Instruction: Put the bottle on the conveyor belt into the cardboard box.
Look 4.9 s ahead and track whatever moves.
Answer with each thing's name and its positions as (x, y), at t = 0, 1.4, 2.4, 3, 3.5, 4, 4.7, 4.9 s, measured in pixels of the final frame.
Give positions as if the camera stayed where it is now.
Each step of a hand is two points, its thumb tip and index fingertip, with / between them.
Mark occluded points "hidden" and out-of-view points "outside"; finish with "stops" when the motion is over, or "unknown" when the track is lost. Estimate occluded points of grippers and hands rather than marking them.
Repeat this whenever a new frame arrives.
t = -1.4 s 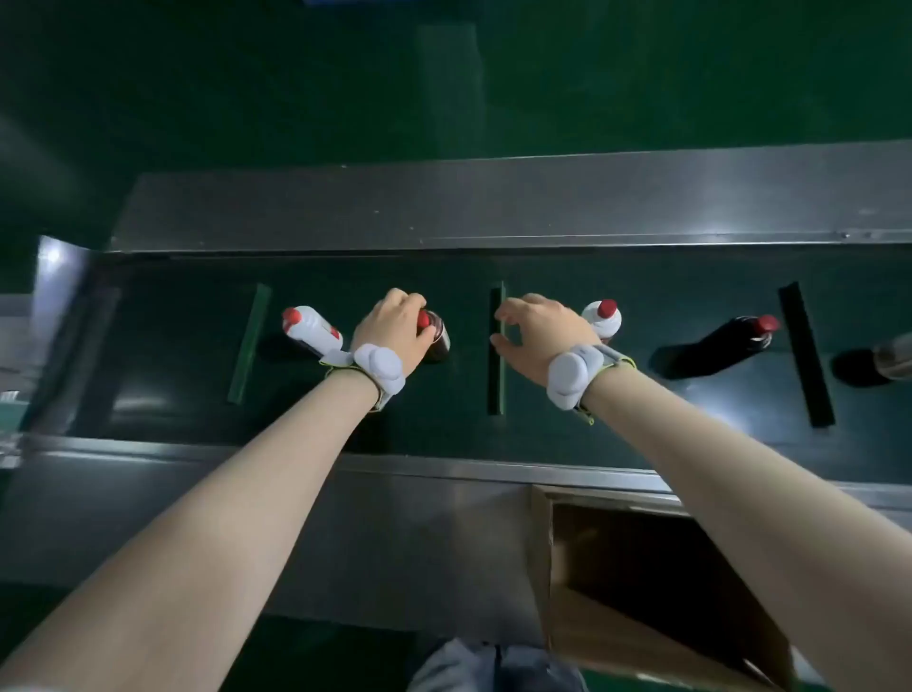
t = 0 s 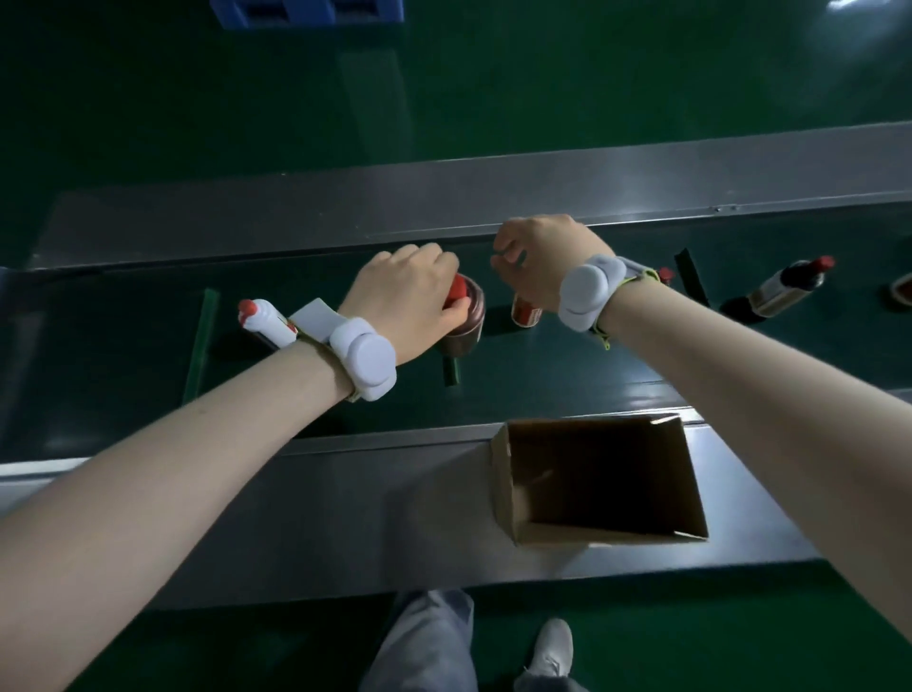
brown bottle with red cap: (462, 314) hidden (526, 459) stops
black bottle with red cap: (660, 278) (660, 278) (660, 278) (660, 278) (652, 286) (683, 274) (743, 362) (706, 431)
left hand: (469, 289)/(445, 273) (542, 453)/(539, 465) (642, 305)/(620, 283) (663, 270)/(645, 254) (634, 285)/(617, 276) (645, 261)/(629, 248) (678, 309)/(661, 270) (645, 377)/(631, 339)
right hand: (496, 254)/(497, 250) (624, 416)/(623, 415) (677, 298)/(681, 288) (702, 274)/(715, 273) (667, 280)/(669, 276) (697, 253)/(704, 249) (781, 314)/(787, 290) (722, 394)/(733, 369)

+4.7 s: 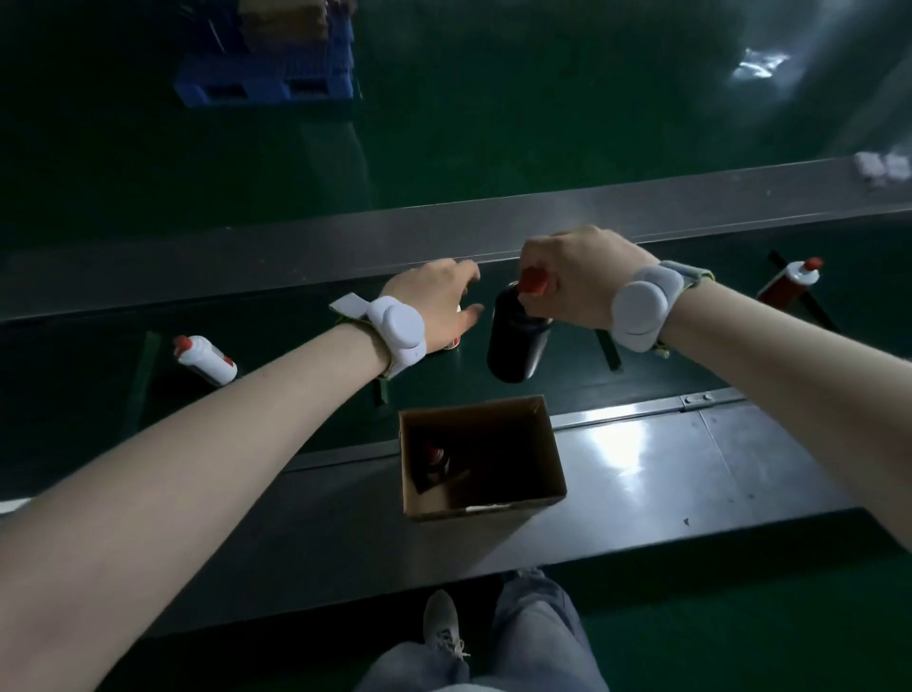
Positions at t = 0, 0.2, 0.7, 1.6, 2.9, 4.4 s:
black bottle with red cap: (519, 331) (500, 382) (473, 440) (470, 450) hidden (473, 451)
dark labeled bottle with red cap: (661, 301) (661, 301) (661, 301) (661, 301) (656, 305) (580, 300)
left hand: (481, 299)/(473, 273) (463, 351)/(458, 326) (427, 408)/(426, 399) (405, 409)/(410, 411) (626, 258)/(617, 248) (561, 300)/(556, 287)
right hand: (524, 292)/(532, 276) (494, 352)/(505, 335) (467, 432)/(470, 420) (488, 458)/(471, 444) (681, 261)/(687, 260) (612, 252)/(614, 240)

